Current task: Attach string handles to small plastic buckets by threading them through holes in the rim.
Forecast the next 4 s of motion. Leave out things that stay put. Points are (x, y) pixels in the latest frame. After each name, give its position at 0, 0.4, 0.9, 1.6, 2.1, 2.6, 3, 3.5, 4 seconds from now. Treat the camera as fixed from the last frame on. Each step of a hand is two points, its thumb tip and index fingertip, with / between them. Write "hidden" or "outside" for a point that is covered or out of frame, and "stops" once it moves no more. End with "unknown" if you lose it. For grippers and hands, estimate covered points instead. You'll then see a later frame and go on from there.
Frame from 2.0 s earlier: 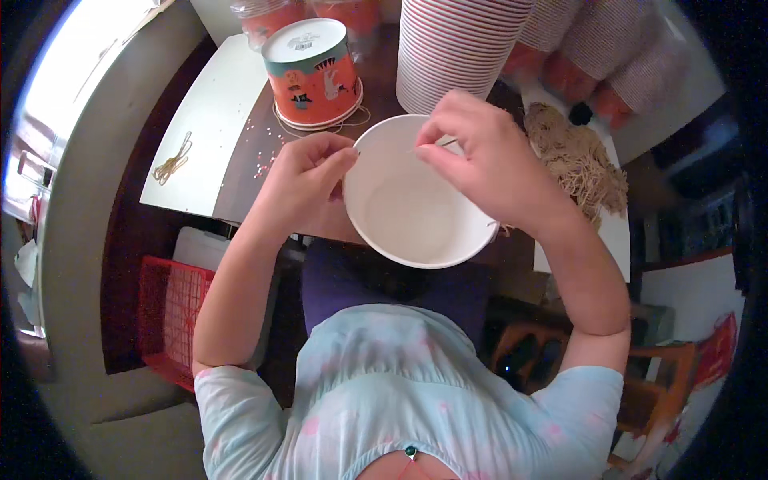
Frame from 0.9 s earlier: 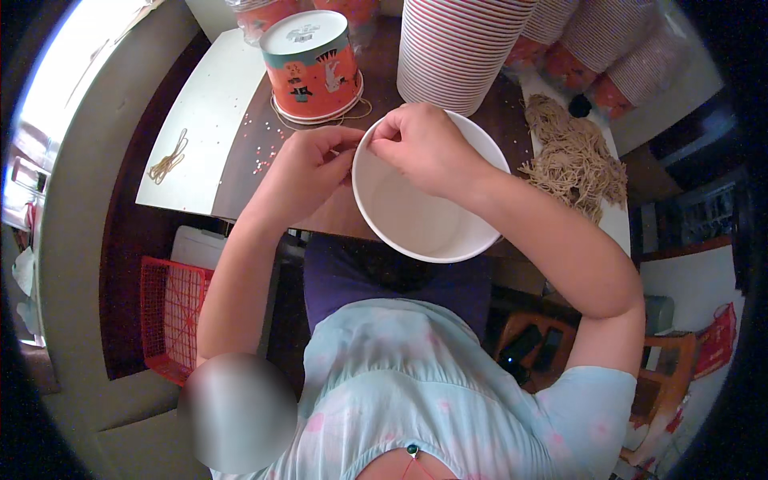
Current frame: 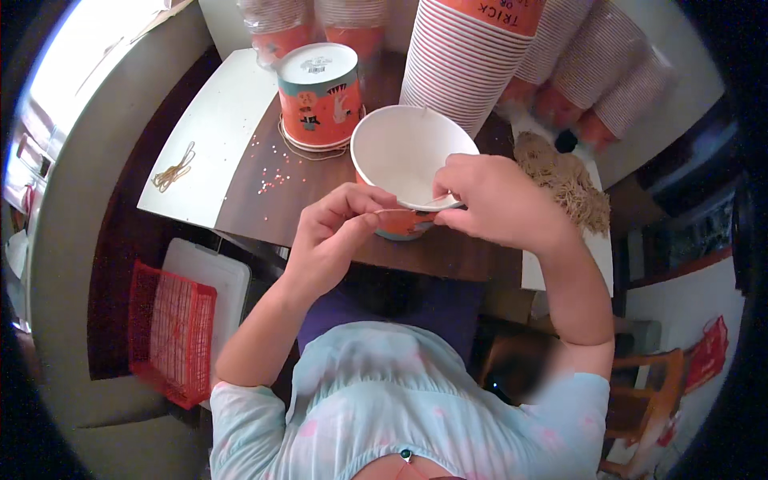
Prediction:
orange Halloween bucket with white inside: (410, 168) (411, 164) (404, 171) (403, 176) (410, 172) (411, 178) (382, 169) (371, 167) (370, 167)
piece of tan twine: (396, 211) (386, 199) (407, 211) (380, 210) (378, 212) (379, 235) (372, 232) (370, 230) (374, 225)
left hand: (374, 215)/(382, 219) (370, 204)/(381, 204) (370, 205)/(378, 198) (375, 217)/(382, 215) (375, 230)/(370, 220) (372, 247)/(365, 240) (371, 244)/(365, 236) (369, 241)/(367, 234) (371, 251)/(368, 237)
right hand: (445, 216)/(448, 195) (428, 225)/(434, 206) (427, 206)/(416, 193) (420, 204)/(420, 194) (404, 227)/(406, 218) (400, 253)/(403, 247) (382, 248)/(381, 234) (393, 233)/(383, 231) (390, 234)/(380, 236)

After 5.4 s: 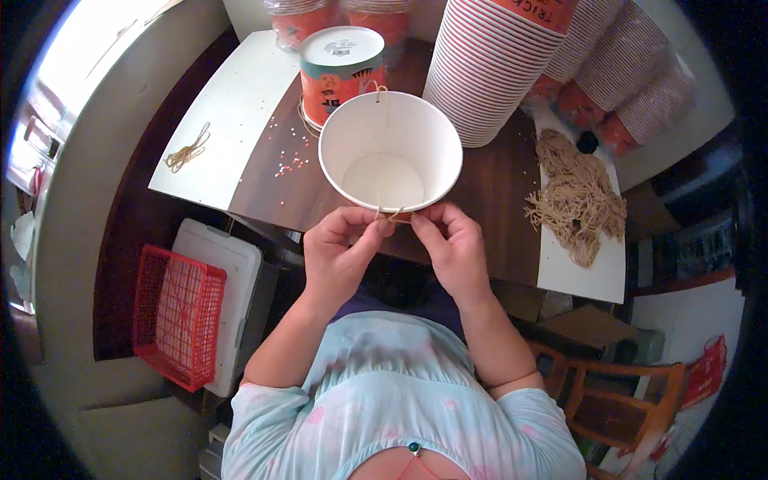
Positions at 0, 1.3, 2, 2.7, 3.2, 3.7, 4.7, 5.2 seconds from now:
orange Halloween bucket with white inside: (390, 154) (386, 145) (391, 149) (408, 149) (354, 127) (312, 27) (350, 68) (344, 69)
orange Halloween bucket with white inside: (536, 12) (536, 12) (536, 12) (536, 12) (536, 12) (536, 12) outside outside
piece of tan twine: (391, 216) (392, 215) (378, 231) (367, 217) (404, 232) hidden hidden hidden
left hand: (378, 222)/(379, 218) (390, 240)/(387, 237) (378, 250)/(369, 255) (358, 238)/(355, 242) (284, 168)/(289, 120) (282, 67)/(244, 23) (361, 86)/(332, 39) (423, 103)/(399, 48)
right hand: (413, 215)/(416, 219) (404, 240)/(403, 218) (419, 210)/(418, 201) (439, 130)/(446, 121) (452, 174)/(443, 96) (329, 68)/outside outside unknown

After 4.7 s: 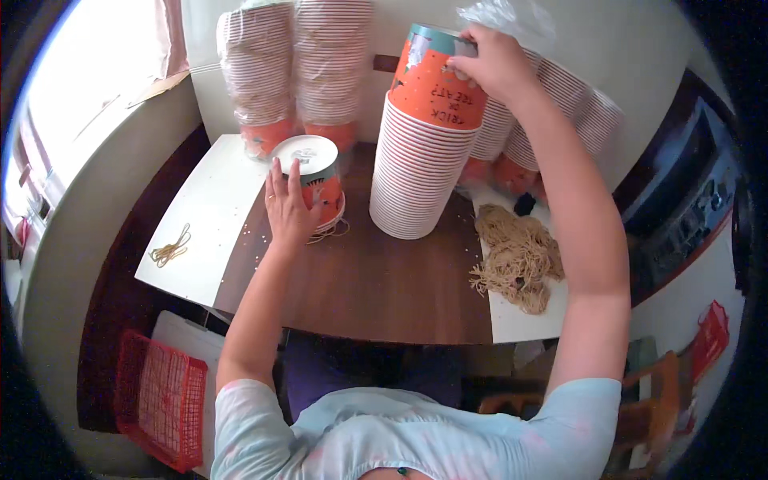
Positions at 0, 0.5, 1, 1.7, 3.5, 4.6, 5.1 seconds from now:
orange Halloween bucket with white inside: (439, 77) (466, 33) (456, 205) (373, 271) (385, 276) stops
left hand: (320, 197)/(294, 158) (370, 211)/(347, 166) (366, 212)/(356, 182) (326, 255)/(331, 232) (402, 365)/(401, 359) (397, 348)/(398, 348) (399, 367)/(403, 359)
right hand: (456, 53)/(468, 35) outside (513, 244)/(504, 238) (504, 264)/(502, 261) (414, 367)/(421, 358) (417, 348)/(420, 344) (419, 360)/(421, 354)

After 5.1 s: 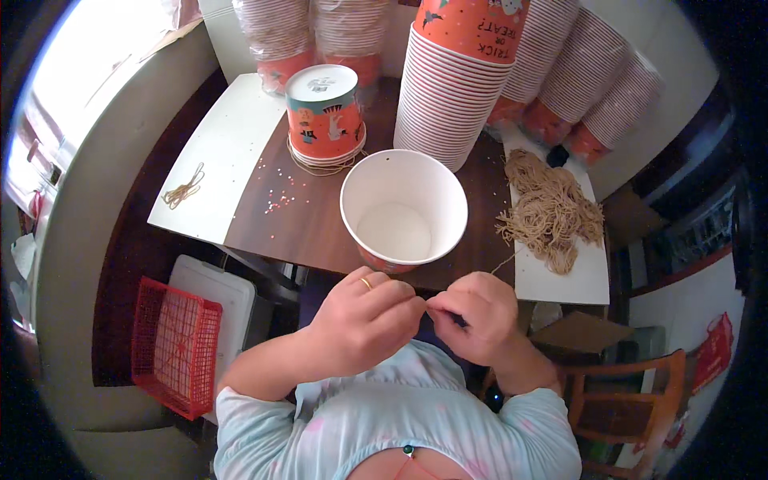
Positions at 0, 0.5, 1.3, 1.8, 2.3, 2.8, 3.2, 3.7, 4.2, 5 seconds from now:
orange Halloween bucket with white inside: (403, 211) (403, 211) (393, 208) (401, 218) (417, 231) (415, 232) (416, 232) (424, 224) (416, 221) (424, 208)
piece of tan twine: (499, 266) (504, 260) (578, 168) (541, 152) (379, 198) (466, 199) (465, 197) (371, 195) (363, 204) (369, 227)
left hand: (411, 313)/(416, 304) (394, 320)/(406, 311) (362, 157)/(364, 148) (350, 182)/(355, 174) (358, 197)/(369, 190) (358, 189)/(368, 187) (357, 193)/(367, 190) (361, 205)/(368, 199) (351, 202)/(353, 207) (338, 243)/(349, 252)
right hand: (434, 307)/(436, 301) (424, 308)/(428, 302) (610, 111)/(595, 109) (526, 69)/(527, 73) (387, 201)/(391, 206) (383, 196)/(388, 203) (380, 196)/(385, 201) (377, 195)/(382, 201) (372, 212)/(374, 207) (390, 277)/(379, 266)

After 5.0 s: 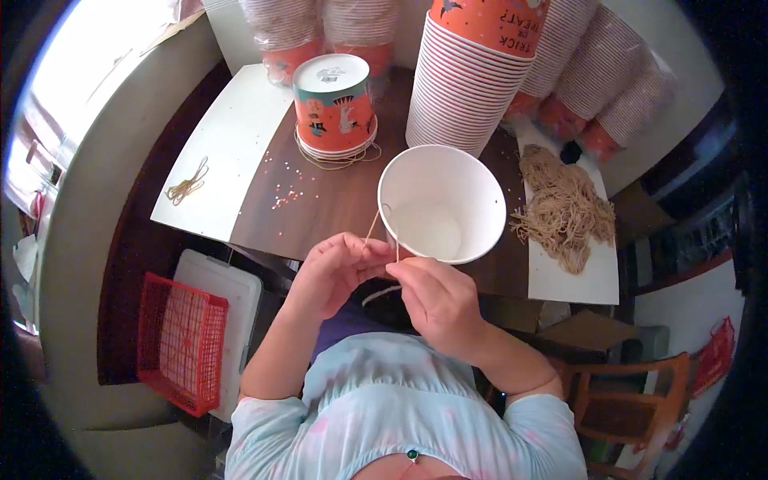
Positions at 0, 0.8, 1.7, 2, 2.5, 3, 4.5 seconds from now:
orange Halloween bucket with white inside: (440, 206) (441, 190) (441, 194) (441, 194) (440, 194) (440, 195) (412, 189)
piece of tan twine: (384, 228) (396, 237) (398, 239) (398, 238) (396, 239) (395, 241) (378, 249)
left hand: (350, 244)/(362, 254) (391, 268)/(390, 263) (397, 252)/(396, 260) (398, 250)/(399, 258) (396, 252)/(397, 259) (395, 255)/(393, 250) (367, 251)/(366, 246)
right hand: (406, 281)/(395, 270) (398, 270)/(408, 260) (415, 298)/(421, 289) (400, 281)/(411, 268) (402, 281)/(409, 269) (408, 274)/(412, 269) (397, 258)/(402, 248)

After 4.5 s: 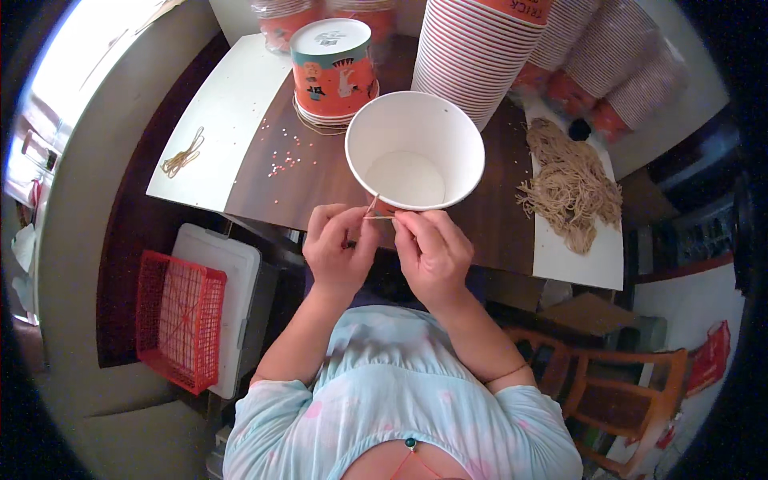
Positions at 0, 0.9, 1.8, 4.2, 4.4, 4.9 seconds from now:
orange Halloween bucket with white inside: (414, 152) (357, 141) (368, 138) (360, 137) stops
piece of tan twine: (377, 215) (381, 204) (386, 202) (377, 199) stops
left hand: (365, 217)/(364, 212) (368, 211)/(372, 215) (379, 205)/(382, 210) (361, 210)/(361, 204) stops
right hand: (397, 225)/(402, 214) (393, 200)/(381, 201) (404, 196)/(390, 199) (389, 192)/(383, 190) (386, 195)/(389, 196) (385, 198)/(381, 199)

